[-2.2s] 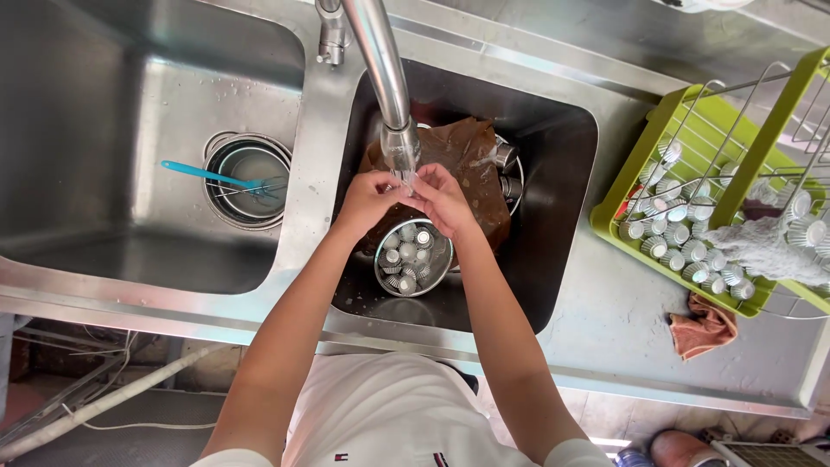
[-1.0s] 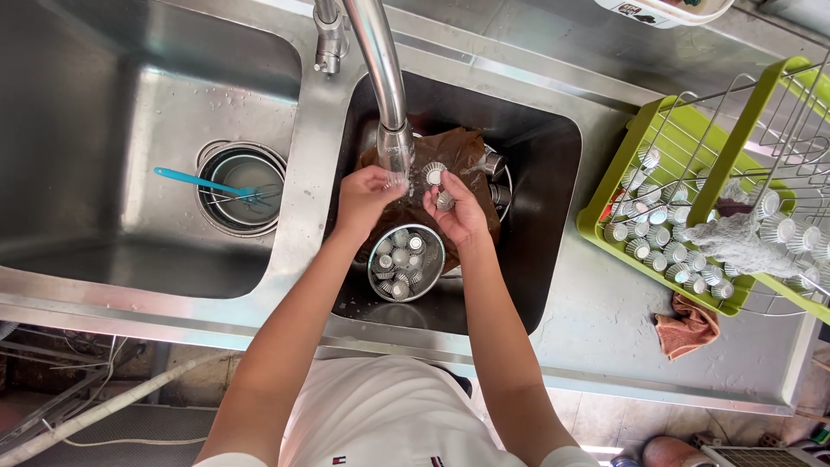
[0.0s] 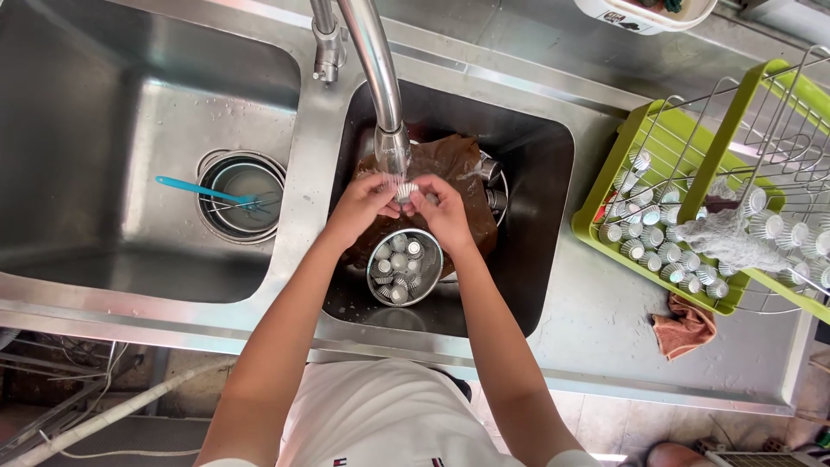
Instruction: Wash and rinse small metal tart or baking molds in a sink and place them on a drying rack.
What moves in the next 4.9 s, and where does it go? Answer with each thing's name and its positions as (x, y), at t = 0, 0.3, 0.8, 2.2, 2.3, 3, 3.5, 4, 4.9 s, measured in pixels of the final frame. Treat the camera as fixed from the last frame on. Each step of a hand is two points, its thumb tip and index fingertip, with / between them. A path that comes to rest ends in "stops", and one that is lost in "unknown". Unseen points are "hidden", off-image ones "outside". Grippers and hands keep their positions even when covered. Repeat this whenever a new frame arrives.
small fluted metal tart mold: (405, 192) (392, 189) (367, 180) (383, 176) (384, 178) (388, 173) (410, 177) (396, 180) (658, 320)
small fluted metal tart mold: (432, 198) (424, 195) (410, 187) hidden hidden (407, 172) (421, 202) (417, 195) (685, 300)
left hand: (391, 186)/(398, 177) (393, 197)/(386, 193) (383, 188)/(378, 170) (394, 170)/(396, 168) (391, 170)/(397, 175) (399, 175)/(401, 182) (391, 173)/(389, 158) (393, 183)/(387, 184) (576, 312)/(570, 300)
right hand: (411, 193)/(409, 187) (404, 181)/(402, 183) (400, 192)/(404, 181) (398, 190)/(401, 182) (400, 188)/(403, 178) (406, 191)/(407, 187) (420, 176)/(412, 179) (420, 171)/(400, 168) (619, 290)/(622, 277)

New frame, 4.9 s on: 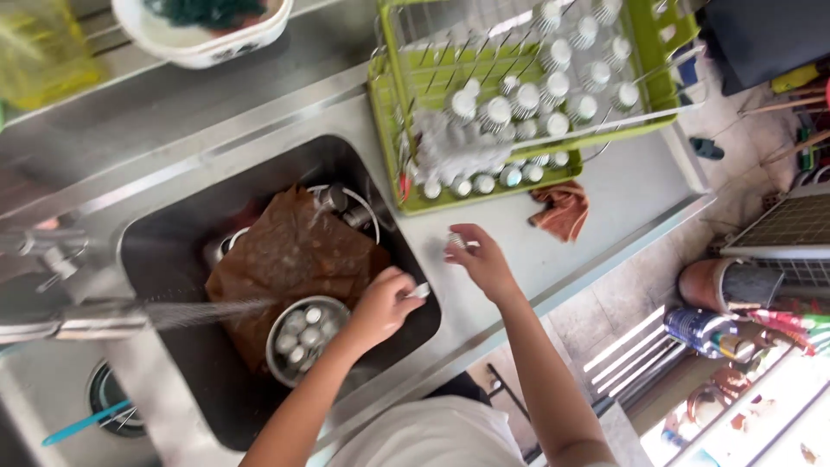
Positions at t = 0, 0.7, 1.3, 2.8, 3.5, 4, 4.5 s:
small fluted metal tart mold: (419, 292) (473, 78) hidden (392, 142) stops
small fluted metal tart mold: (454, 243) (518, 56) hidden (379, 120) stops
small fluted metal tart mold: hidden hidden hidden (190, 316) (129, 362) (160, 331) (152, 343)
small fluted metal tart mold: hidden hidden hidden (271, 312) (189, 315) (209, 307) (194, 315)
left hand: (416, 298)/(404, 291) (457, 74)/(452, 93) (455, 104)/(436, 98) (173, 320)/(192, 300) (107, 371)/(122, 345) (162, 321)/(170, 308) (150, 331)/(160, 324)
right hand: (448, 246)/(448, 230) (475, 92)/(474, 58) (451, 81)/(460, 49) (270, 315)/(255, 311) (180, 310)/(168, 309) (207, 313)/(196, 311) (191, 317)/(176, 316)

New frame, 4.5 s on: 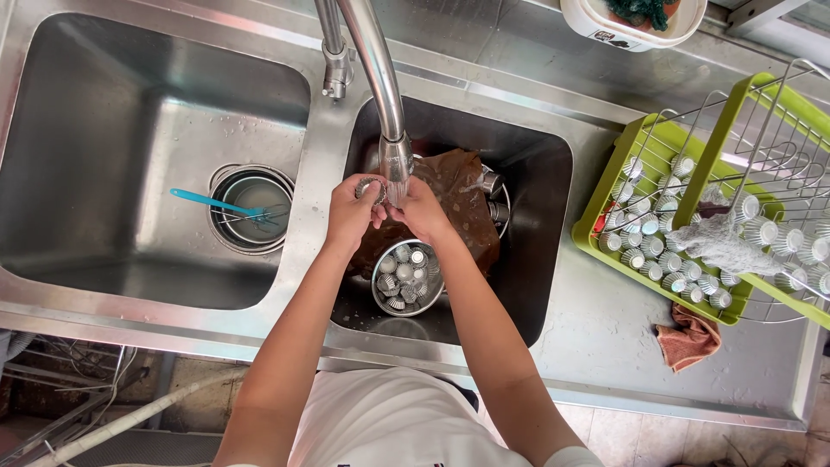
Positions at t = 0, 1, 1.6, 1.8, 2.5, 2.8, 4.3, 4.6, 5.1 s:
small fluted metal tart mold: (370, 192) (386, 185) (400, 186) (400, 178) (403, 185) (539, 230) hidden hidden hidden
small fluted metal tart mold: (397, 195) hidden (419, 173) (409, 168) (453, 192) (669, 266) hidden hidden hidden
small fluted metal tart mold: hidden hidden hidden hidden hidden hidden hidden (410, 207) (389, 196)
left hand: (377, 183)/(384, 183) (407, 188)/(404, 180) (401, 183)/(397, 172) (400, 181)/(397, 164) (421, 192)/(403, 180) (549, 244)/(545, 217) (392, 283)/(392, 277) (399, 210)/(403, 208) (389, 192)/(388, 187)
right hand: (394, 194)/(385, 185) (411, 186)/(395, 174) (426, 165)/(412, 168) (422, 170)/(413, 166) (448, 191)/(437, 180) (665, 280)/(674, 244) (401, 292)/(408, 284) (397, 300)/(405, 289) (406, 223)/(410, 211)

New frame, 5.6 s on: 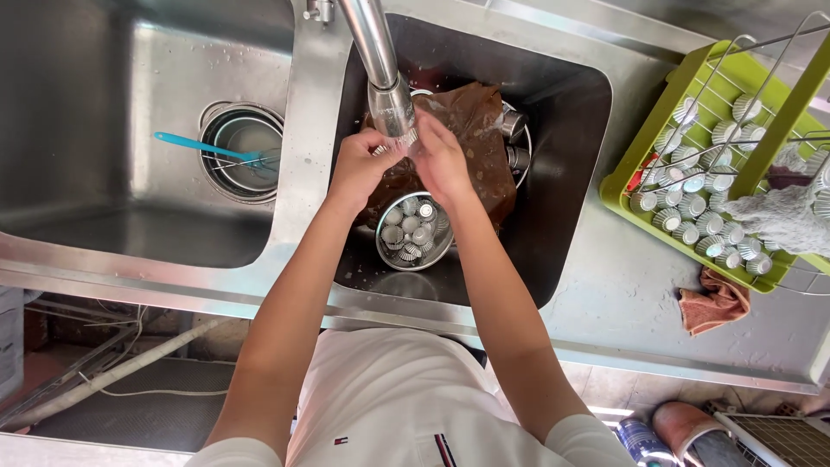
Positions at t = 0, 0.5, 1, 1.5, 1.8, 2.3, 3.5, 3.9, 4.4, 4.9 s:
small fluted metal tart mold: (384, 148) (414, 137) (392, 151) (383, 146) (357, 141) (357, 151) (367, 150) hidden hidden hidden
small fluted metal tart mold: (409, 137) hidden hidden hidden (344, 169) (343, 177) (354, 175) hidden hidden hidden
small fluted metal tart mold: hidden hidden (424, 222) (414, 163) (400, 145) (394, 151) (399, 151) (419, 146) (467, 169) (608, 269)
left hand: (405, 148)/(404, 142) (404, 157)/(410, 152) (386, 130)/(390, 123) (377, 123)/(383, 121) (337, 138)/(351, 136) (339, 148)/(349, 149) (352, 149)/(357, 148) (390, 156)/(400, 142) (430, 182)/(430, 177) (442, 225)/(441, 222)
right hand: (422, 129)/(407, 116) (405, 236)/(412, 227) (430, 224)/(422, 214) (406, 171)/(402, 152) (390, 140)/(382, 124) (389, 151)/(385, 136) (399, 153)/(389, 116) (397, 155)/(411, 144) (456, 170)/(457, 167) (615, 265)/(609, 264)

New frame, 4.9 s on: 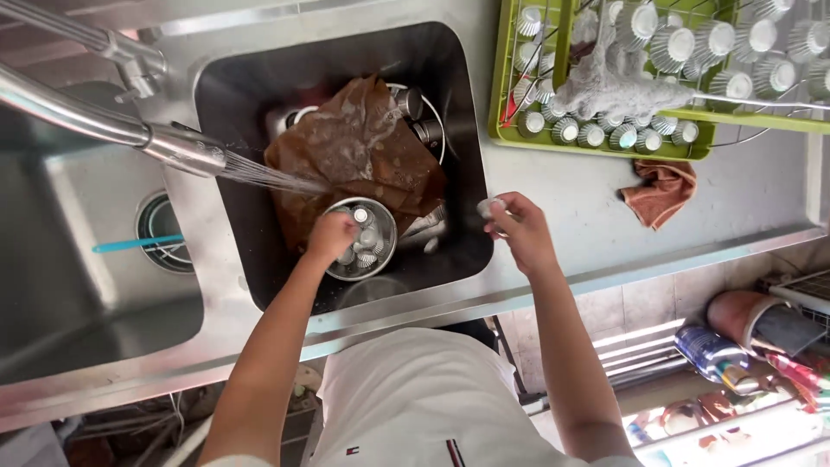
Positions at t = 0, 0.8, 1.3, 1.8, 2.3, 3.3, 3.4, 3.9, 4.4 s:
small fluted metal tart mold: hidden hidden (287, 187) (229, 194) (304, 203) outside hidden hidden hidden
small fluted metal tart mold: (490, 209) (546, 244) (411, 203) (254, 187) (308, 183) hidden hidden hidden hidden
left hand: (356, 226)/(354, 224) (443, 240)/(444, 238) (306, 185)/(294, 189) (251, 196)/(238, 189) (303, 207)/(297, 197) (543, 24)/outside (534, 29)/outside (536, 192)/(528, 182) (336, 265)/(338, 263)
right hand: (493, 203)/(491, 204) (551, 244)/(547, 243) (406, 206)/(410, 207) (239, 197)/(242, 181) (305, 197)/(308, 184) (740, 48)/(759, 31) (752, 47)/(772, 30) (703, 48)/(718, 26) (555, 151)/(563, 141)

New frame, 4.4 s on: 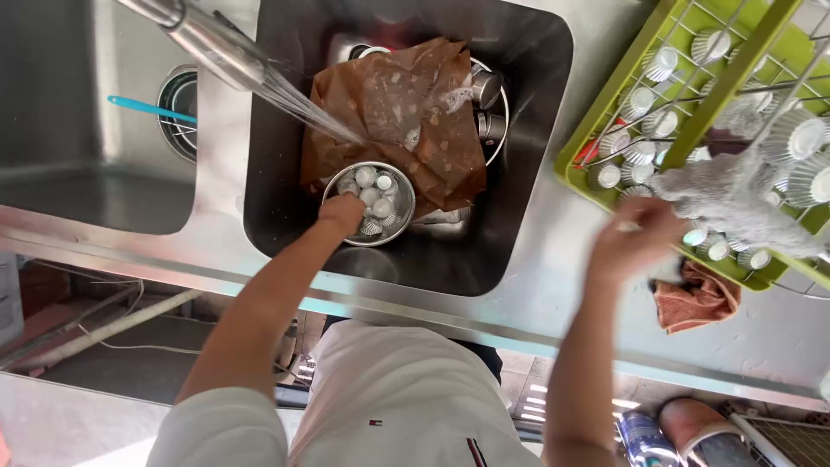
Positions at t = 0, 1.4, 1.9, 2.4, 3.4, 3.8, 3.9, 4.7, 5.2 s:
small fluted metal tart mold: hidden (281, 122) (289, 127) (265, 118) (267, 116) (265, 121) (262, 110) (262, 119) (278, 102)
small fluted metal tart mold: hidden (302, 123) (298, 128) (311, 127) (320, 139) (314, 135) (314, 135) (317, 143) (319, 134)
left hand: (353, 213)/(356, 211) (276, 109)/(284, 102) (282, 120)/(284, 121) (257, 124)/(253, 120) (282, 134)/(282, 113) (278, 131)/(273, 108) (278, 134)/(273, 114) (266, 121)/(258, 112) (280, 109)/(282, 111)
right hand: (635, 208)/(648, 201) (297, 99)/(294, 100) (279, 102)/(288, 96) (296, 104)/(297, 101) (305, 100)/(302, 103) (300, 101)/(290, 101) (299, 103)/(289, 100) (300, 108)/(297, 92) (298, 82)/(297, 86)

